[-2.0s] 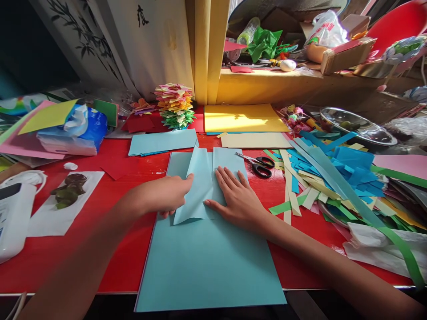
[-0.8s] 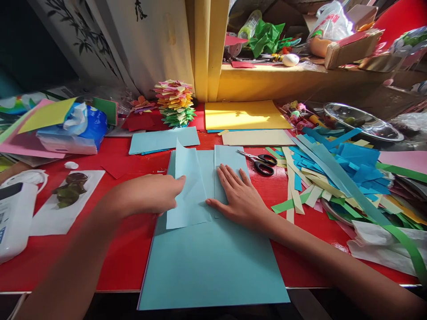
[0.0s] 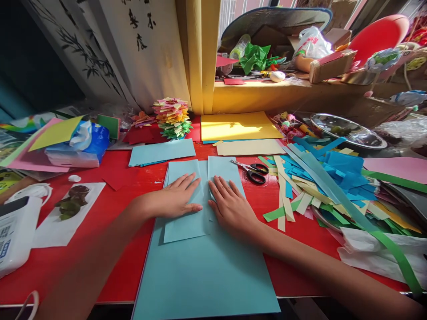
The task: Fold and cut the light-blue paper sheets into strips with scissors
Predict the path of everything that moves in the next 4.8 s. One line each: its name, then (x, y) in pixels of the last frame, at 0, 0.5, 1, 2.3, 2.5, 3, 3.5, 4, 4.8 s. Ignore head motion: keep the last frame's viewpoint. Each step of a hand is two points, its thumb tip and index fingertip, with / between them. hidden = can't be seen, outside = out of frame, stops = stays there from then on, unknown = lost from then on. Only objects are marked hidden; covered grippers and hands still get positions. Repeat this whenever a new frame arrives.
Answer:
light-blue paper piece: (184, 203) (183, 217) (183, 217) (199, 176) (201, 161) (212, 171) (213, 174) (215, 173) (158, 147)
light-blue paper piece: (225, 185) (211, 185) (189, 209) (201, 172) (202, 158) (212, 170) (213, 173) (215, 172) (159, 147)
left hand: (202, 206)/(199, 180) (191, 157)/(192, 148) (191, 174)/(189, 160) (181, 155)/(177, 149) (177, 146)/(171, 139) (184, 157)/(181, 150) (184, 160)/(184, 151) (184, 161)/(185, 147) (136, 146)/(133, 145)
right hand: (208, 200)/(209, 182) (238, 178)/(215, 178) (210, 225)/(218, 233) (233, 172)/(237, 162) (242, 164)/(242, 153) (250, 162)/(249, 154) (244, 165)/(238, 163) (247, 164)/(241, 163) (189, 140)/(195, 142)

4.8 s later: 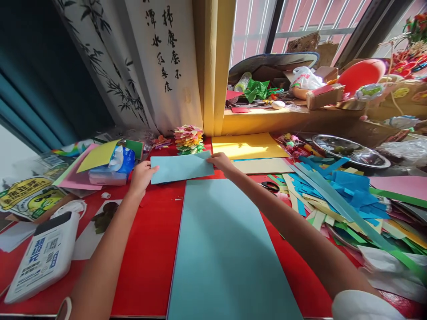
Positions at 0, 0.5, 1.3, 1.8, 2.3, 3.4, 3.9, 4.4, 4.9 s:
light-blue paper piece: (181, 167) (178, 171) (172, 161) (211, 182) (216, 179) (220, 181) (182, 168) stops
small pile of light-blue paper pieces: (178, 174) (178, 174) (171, 164) (211, 185) (217, 181) (220, 182) (182, 170) stops
right hand: (206, 161)/(212, 163) (201, 166)/(207, 166) (197, 154)/(198, 154) (240, 173)/(235, 165) (242, 179)/(238, 171) (249, 178)/(242, 173) (241, 183)/(236, 180) (240, 185)/(235, 182) (241, 186)/(234, 184)

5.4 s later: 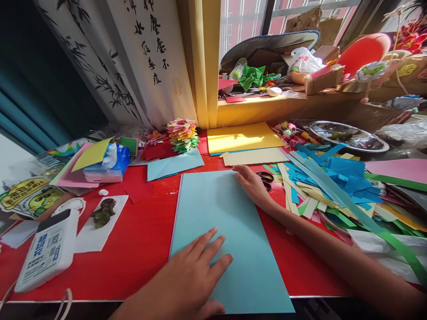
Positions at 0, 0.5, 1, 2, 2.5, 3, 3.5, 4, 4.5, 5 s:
stack of large light-blue sheets: (221, 232) (220, 233) (222, 234) (228, 237) (229, 241) (226, 233) (227, 233) (230, 231) stops
left hand: (220, 308)/(232, 258) (203, 312)/(217, 283) unknown
right hand: (238, 174)/(233, 169) (237, 173)/(232, 168) (243, 155)/(233, 155) (320, 316)/(298, 302) (310, 306)/(289, 293) (313, 305)/(299, 289) (314, 299)/(303, 291) (315, 303)/(304, 297) (303, 310)/(293, 304) (299, 306)/(287, 305)

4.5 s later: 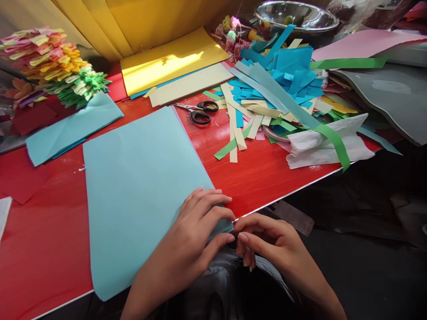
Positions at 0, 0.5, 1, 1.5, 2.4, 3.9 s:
left hand: (227, 233)/(234, 224) (227, 234)/(236, 225) (226, 233)/(236, 225) (225, 232)/(235, 224) (224, 231)/(233, 221) (215, 229)/(227, 221)
right hand: (239, 234)/(231, 232) (235, 232)/(226, 235) (236, 230)/(224, 234) (235, 233)/(225, 231) (233, 228)/(223, 230) (230, 226)/(220, 222)

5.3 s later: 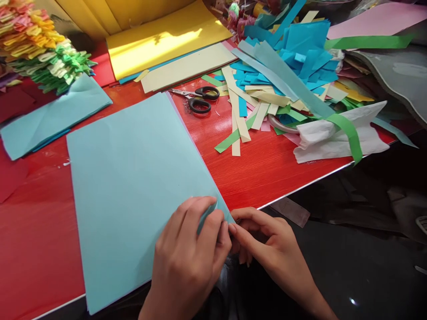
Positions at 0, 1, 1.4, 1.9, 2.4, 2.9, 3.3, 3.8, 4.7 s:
stack of large light-blue sheets: (139, 187) (139, 186) (139, 186) (139, 185) (138, 184) (137, 184) (137, 189) (133, 199) (131, 200)
left hand: (217, 225)/(222, 219) (211, 237)/(220, 219) (209, 237)/(220, 219) (204, 234)/(217, 216) (210, 237)/(219, 220) (206, 236)/(219, 222) (213, 240)/(229, 213) (206, 254)/(210, 222) (213, 236)/(215, 218)
right hand: (228, 230)/(225, 228) (224, 222)/(230, 238) (222, 223)/(233, 238) (222, 235)/(226, 230) (227, 239)/(216, 226) (227, 233)/(223, 237) (226, 227)/(224, 234) (232, 231)/(217, 219) (231, 229)/(214, 222)

